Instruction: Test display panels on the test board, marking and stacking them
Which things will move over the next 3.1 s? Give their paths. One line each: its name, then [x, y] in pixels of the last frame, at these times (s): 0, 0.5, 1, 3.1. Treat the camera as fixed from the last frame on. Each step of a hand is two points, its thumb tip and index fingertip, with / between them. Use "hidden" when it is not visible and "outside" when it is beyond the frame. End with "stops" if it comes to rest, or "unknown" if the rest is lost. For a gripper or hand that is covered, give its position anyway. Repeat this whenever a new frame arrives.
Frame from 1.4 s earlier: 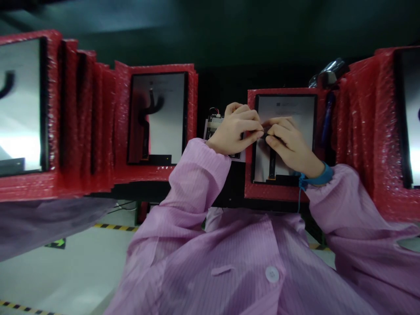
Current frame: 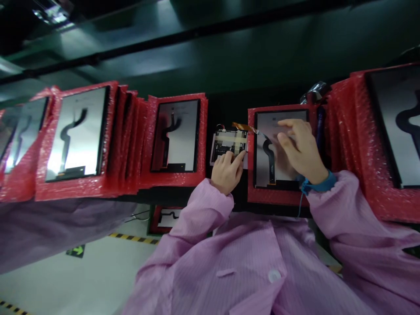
left hand: [240, 161]/[244, 151] [256, 177]/[260, 161] [237, 151]/[249, 149] unknown
right hand: [280, 134]/[277, 127] [298, 163]/[308, 148] [297, 172]/[308, 137] [257, 168]/[261, 151]

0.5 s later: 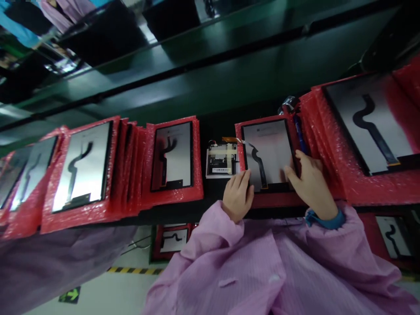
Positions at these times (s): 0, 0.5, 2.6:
left hand: [249, 184]/[250, 169] [225, 162]/[238, 159] unknown
right hand: [284, 166]/[292, 151] [272, 172]/[278, 143] [244, 174]/[244, 160]

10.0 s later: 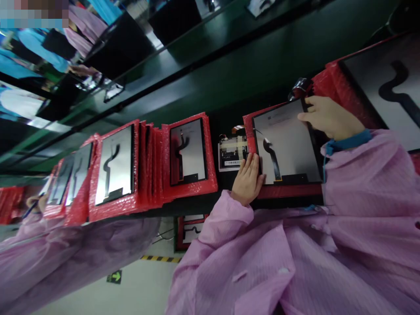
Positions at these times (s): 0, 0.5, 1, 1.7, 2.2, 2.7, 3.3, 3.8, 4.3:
display panel with black ribbon cable: [286, 145] [282, 145] [282, 145] [282, 145] [282, 145] [285, 145] [187, 152] stops
red bubble-wrap sleeve: [285, 151] [285, 151] [285, 151] [285, 151] [285, 151] [284, 147] [188, 157] stops
left hand: [262, 175]/[259, 155] [249, 137]/[250, 132] [249, 138]/[249, 147] [217, 133]/[228, 128] [280, 181]/[273, 158] [278, 173]/[267, 157] [175, 166]/[167, 174] [191, 178]/[187, 169] [288, 178]/[298, 172]
right hand: [299, 114]/[298, 114] [251, 139]/[252, 146] [255, 145]/[254, 147] [258, 127]/[257, 139] [273, 108]/[272, 110] [300, 80]/[288, 89] [275, 105]/[271, 97] [267, 141]/[262, 131] [383, 166]/[397, 154]

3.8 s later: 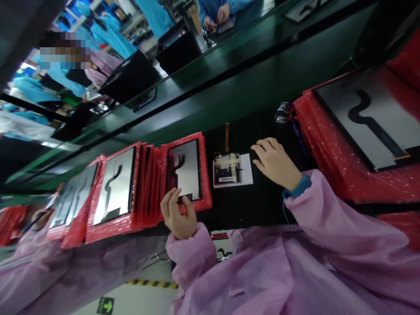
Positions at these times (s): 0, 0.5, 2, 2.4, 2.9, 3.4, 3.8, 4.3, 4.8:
display panel with black ribbon cable: [369, 118] [369, 118] [273, 163] [273, 164] [270, 161] stops
red bubble-wrap sleeve: [367, 129] [367, 129] [275, 172] [274, 173] [270, 167] stops
orange test flex cable: [227, 137] [227, 137] [227, 137] [227, 137] [227, 137] [217, 132] [220, 131] [230, 146] [239, 156]
left hand: [185, 197]/[181, 188] [276, 194]/[284, 189] [249, 166]/[261, 171] [245, 178]/[245, 172] [231, 142]/[224, 135] [227, 134]/[218, 128] [223, 134]/[230, 137] [233, 147]/[237, 149] [242, 153]/[244, 160]
right hand: [256, 159]/[252, 149] [361, 182]/[371, 171] [302, 180]/[302, 164] [300, 181]/[301, 170] [261, 157]/[262, 138] [259, 168]/[258, 141] [258, 167]/[259, 142] [255, 153]/[254, 136] [250, 160]/[256, 166]

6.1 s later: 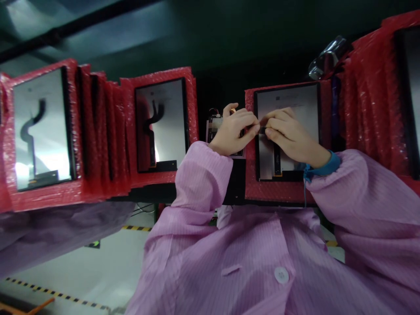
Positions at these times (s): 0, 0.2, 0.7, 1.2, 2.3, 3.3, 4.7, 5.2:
display panel with black ribbon cable: [289, 132] [289, 132] [289, 132] [289, 132] [289, 132] [299, 135] [245, 111] [254, 120]
orange test flex cable: [249, 121] [249, 120] [250, 121] [249, 125] [237, 105] [237, 105] hidden hidden
left hand: [261, 124]/[255, 133] [262, 124]/[255, 133] [266, 127]/[255, 133] [266, 123]/[256, 125] [247, 158]/[246, 144] [267, 179]/[262, 159] [238, 157]/[198, 119] unknown
right hand: [265, 130]/[263, 137] [265, 129]/[264, 138] [264, 131]/[263, 138] [262, 132]/[259, 135] [305, 155]/[311, 140] [338, 156]/[338, 136] [267, 180]/[278, 132] [246, 152]/[259, 91]

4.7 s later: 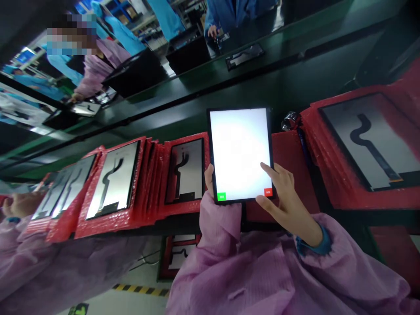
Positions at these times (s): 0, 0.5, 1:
display panel with black ribbon cable: [240, 155] [248, 159] [255, 163]
right hand: [257, 197]/[259, 166] [242, 180]/[243, 146] [261, 181]/[262, 165]

